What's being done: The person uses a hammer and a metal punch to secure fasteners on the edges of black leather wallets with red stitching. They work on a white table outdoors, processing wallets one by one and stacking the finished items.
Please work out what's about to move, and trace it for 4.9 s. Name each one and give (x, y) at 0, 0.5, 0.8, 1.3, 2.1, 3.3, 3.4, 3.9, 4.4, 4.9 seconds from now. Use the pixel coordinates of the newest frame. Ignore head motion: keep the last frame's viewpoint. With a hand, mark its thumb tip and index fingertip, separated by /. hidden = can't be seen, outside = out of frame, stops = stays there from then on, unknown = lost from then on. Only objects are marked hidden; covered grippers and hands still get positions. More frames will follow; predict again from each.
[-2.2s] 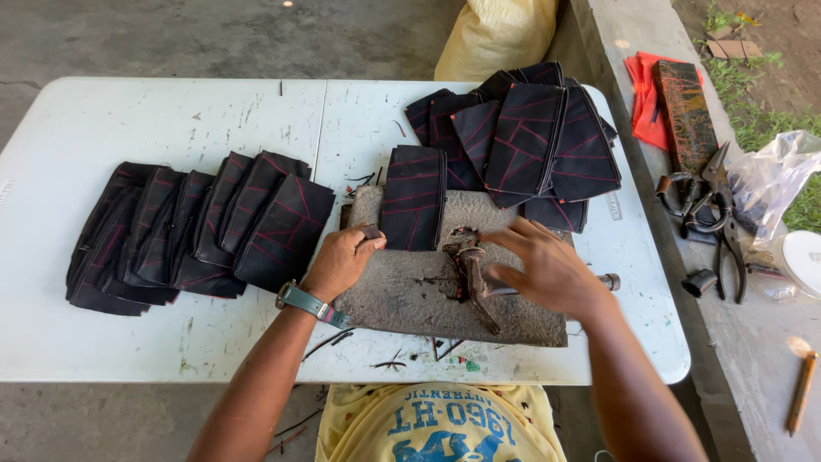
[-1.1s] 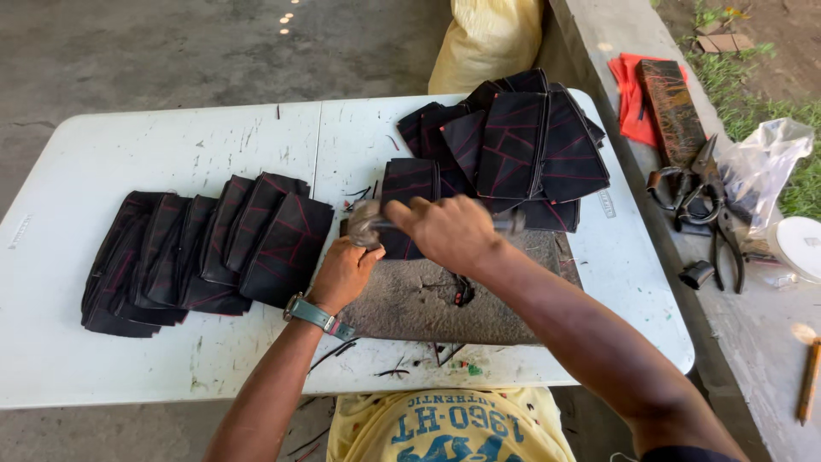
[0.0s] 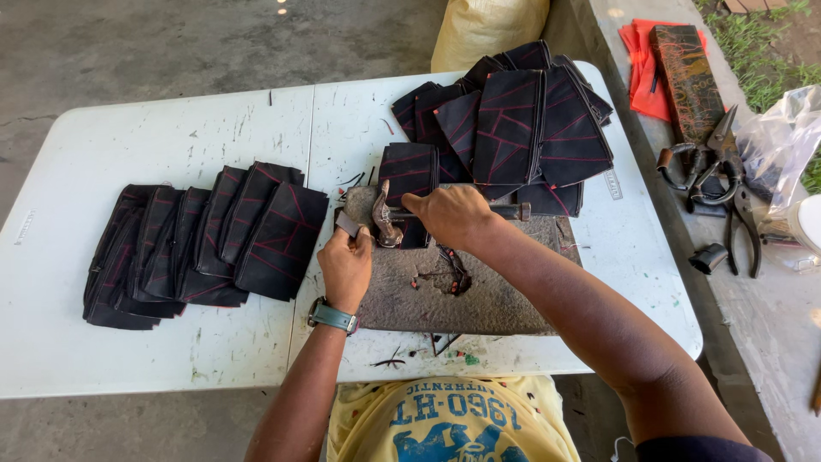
metal claw hammer: (430, 213) (430, 214) (428, 215) (429, 216) (426, 217) (483, 226) (499, 252) (508, 263) stops
flat metal punch: (348, 225) (347, 231) (350, 230) (342, 235) (356, 234) (356, 233) (364, 240) (363, 240) (351, 243) (345, 244)
black wallet with red stitching: (408, 190) (408, 190) (408, 190) (408, 190) (408, 190) (408, 190) (408, 190) (364, 186) (442, 142) (479, 181)
left hand: (365, 228)/(360, 235) (369, 232)/(362, 245) (370, 231)/(362, 242) (364, 235)/(359, 236) (372, 232)/(365, 236) (377, 237)/(366, 251) (377, 238)/(365, 251) (374, 242)/(363, 251) (369, 246)/(367, 249) (367, 246)/(365, 248)
right hand: (436, 214)/(410, 196) (436, 215)/(414, 195) (439, 218)/(412, 195) (438, 218)/(415, 197) (438, 220)/(417, 198) (476, 231)/(472, 207) (488, 253)/(485, 225) (387, 210)/(392, 175) (466, 176)/(484, 140) (488, 168)/(417, 167)

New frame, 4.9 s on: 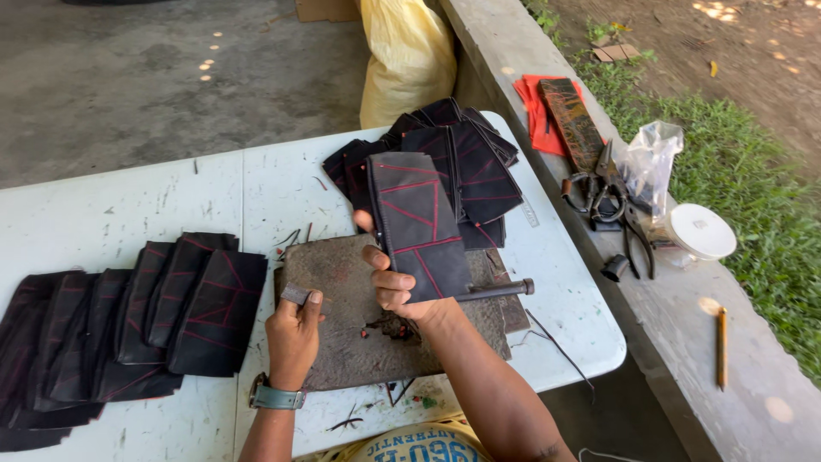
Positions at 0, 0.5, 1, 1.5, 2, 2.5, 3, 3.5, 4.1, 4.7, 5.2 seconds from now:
flat metal punch: (296, 295) (300, 297) (304, 315) (308, 334) (312, 354) (319, 358) hidden hidden (228, 340) (437, 376) (238, 295)
black wallet with red stitching: (417, 227) (407, 226) (353, 312) (309, 299) (327, 304) (330, 310) (328, 321) (314, 335) (208, 304) (208, 304) (231, 286)
left hand: (319, 295)/(317, 297) (321, 296)/(320, 297) (269, 327)/(313, 318) (262, 309)/(261, 319) (282, 316)/(286, 322) (289, 322)/(293, 325) (261, 338)/(278, 357) (244, 343)/(263, 336) (244, 334)/(248, 339) (440, 374)/(443, 381) (216, 270)/(234, 272)
right hand: (426, 211)/(359, 216) (406, 229)/(347, 234) (368, 299)/(334, 339) (408, 300)/(388, 293) (407, 304)/(401, 294) (408, 309)/(401, 283) (421, 321)/(419, 307) (425, 324)/(421, 303) (493, 348)/(474, 316) (459, 326)/(449, 270) (482, 309)/(461, 289)

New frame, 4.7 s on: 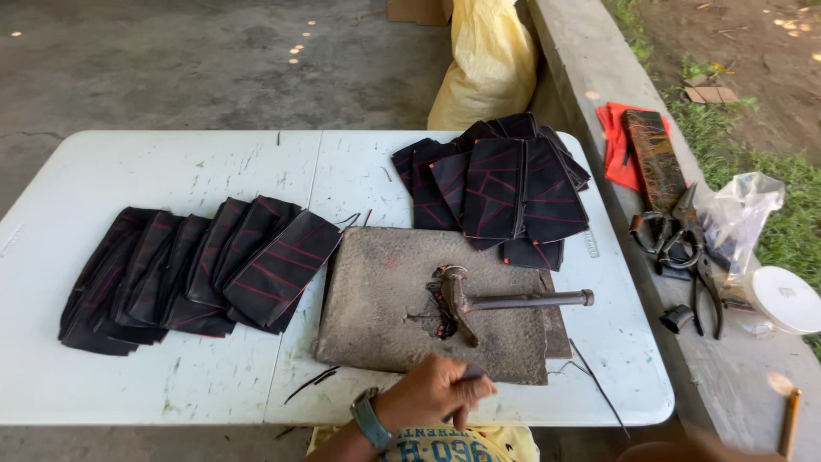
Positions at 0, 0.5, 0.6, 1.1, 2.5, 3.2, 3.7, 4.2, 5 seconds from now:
metal claw hammer: (498, 302) (513, 309) (528, 308) (541, 303) (541, 303) (552, 310) (535, 299) (540, 320) (528, 295)
flat metal punch: (472, 376) (295, 259) (267, 253) (349, 253) (337, 293) (409, 229) (422, 220) (375, 229) (346, 262)
black wallet with red stitching: (282, 267) (296, 248) (276, 253) (265, 255) stops
black wallet with red stitching: (494, 187) (494, 187) (494, 187) (494, 187) (422, 245) (425, 249) (435, 282) (414, 274) (437, 262)
left hand: (477, 375)/(476, 382) (281, 232)/(296, 237) (255, 229)/(270, 235) (357, 253)/(367, 265) (349, 295)/(353, 292) (417, 232)/(414, 234) (434, 227)/(429, 226) (381, 231)/(387, 232) (357, 265)/(359, 264)
right hand: (510, 331)/(513, 272) (528, 321)/(510, 297) (537, 316)/(521, 293) (502, 215)/(536, 162) (426, 286)/(410, 230) (534, 321)/(531, 295) (516, 305)/(510, 282) (439, 316)/(416, 280) (544, 312)/(551, 299)

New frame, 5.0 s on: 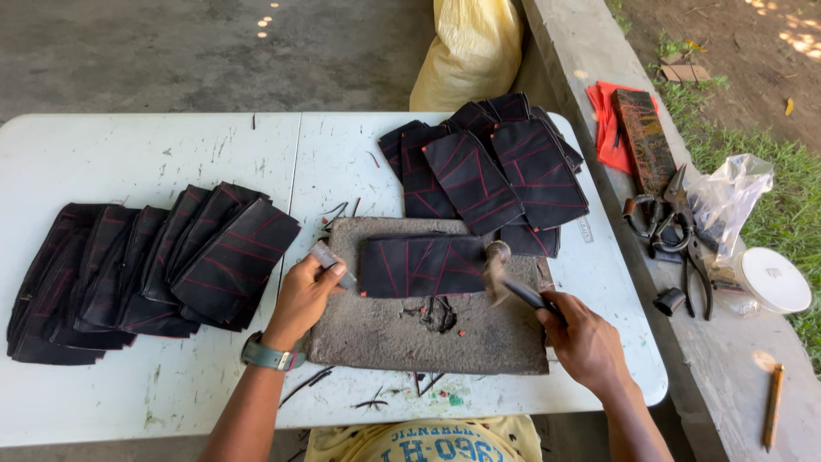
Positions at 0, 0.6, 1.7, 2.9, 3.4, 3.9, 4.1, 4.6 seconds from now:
metal claw hammer: (523, 293) (440, 270) (433, 269) (432, 219) (420, 252) (439, 264) stops
flat metal punch: (331, 263) (350, 259) (362, 266) (369, 270) (362, 274) (326, 257) (339, 264) (350, 267)
left hand: (343, 266)/(344, 264) (362, 263)/(361, 260) (371, 275)/(363, 272) (377, 280)/(365, 275) (374, 282)/(358, 280) (350, 258)/(343, 264) (361, 266)/(351, 274) (370, 268)/(361, 282)
right hand: (540, 309)/(545, 295) (447, 284)/(463, 281) (439, 284)/(455, 277) (465, 227)/(455, 215) (448, 237)/(441, 229) (446, 262)/(429, 241) stops

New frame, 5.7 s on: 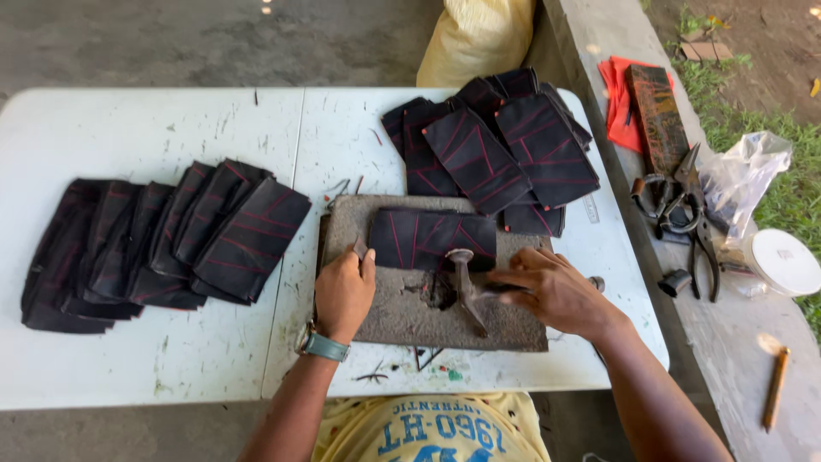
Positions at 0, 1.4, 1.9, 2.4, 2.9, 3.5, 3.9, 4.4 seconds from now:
metal claw hammer: (507, 287) (511, 289) (511, 289) (511, 289) (511, 289) (511, 289) (475, 258) (410, 208)
flat metal punch: (361, 249) (349, 298) (337, 301) (331, 249) (353, 238) (356, 248) (356, 251) (355, 259)
black wallet with red stitching: (432, 240) (393, 241) (391, 236) (394, 210) (396, 206) (395, 217) stops
left hand: (372, 253)/(360, 263) (366, 302)/(372, 310) (352, 307)/(349, 305) (346, 254)/(344, 254) (366, 247)/(361, 246) (368, 256)/(356, 259) stops
right hand: (498, 295)/(487, 259) (408, 242)/(424, 203) (395, 295)/(383, 259) (399, 270)/(390, 246) (409, 259)/(379, 253) (455, 271)/(449, 244) (486, 277)/(495, 264) (442, 204)/(436, 188)

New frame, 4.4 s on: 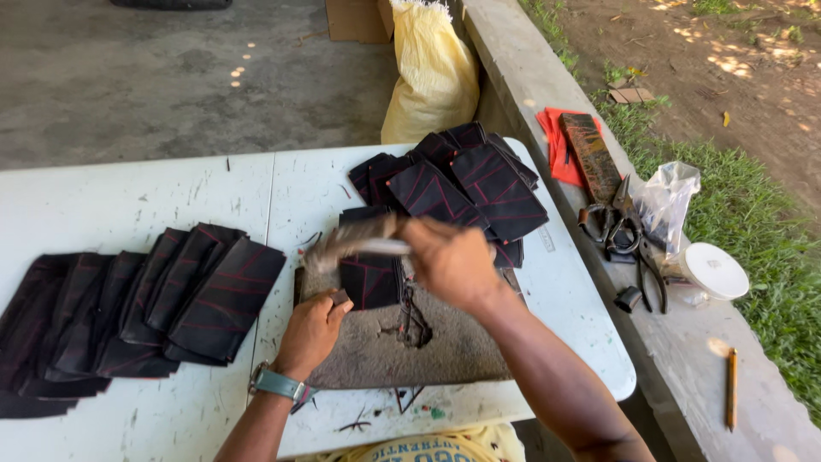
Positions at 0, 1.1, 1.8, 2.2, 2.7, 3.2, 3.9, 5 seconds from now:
metal claw hammer: (385, 244) (465, 345) (474, 347) (474, 347) (465, 345) (442, 171) (460, 311) (460, 311)
flat metal punch: (339, 298) (322, 297) (316, 273) (317, 276) (326, 280) (332, 282) (327, 285) (318, 297)
black wallet with red stitching: (371, 263) (371, 263) (380, 246) (380, 248) (380, 257) (380, 257) (380, 257) (416, 228)
left hand: (349, 298)/(342, 292) (333, 303)/(334, 298) (333, 281)/(325, 282) (333, 282)/(328, 285) (340, 284)/(328, 291) (343, 289)/(329, 303) (340, 291)/(326, 299) (336, 305)/(339, 299)
right hand: (414, 238)/(406, 224) (479, 359)/(465, 321) (373, 317)/(351, 289) (372, 318)/(350, 290) (458, 355)/(462, 329) (435, 237)/(457, 208) (441, 282)/(445, 258) (420, 244)/(382, 249)

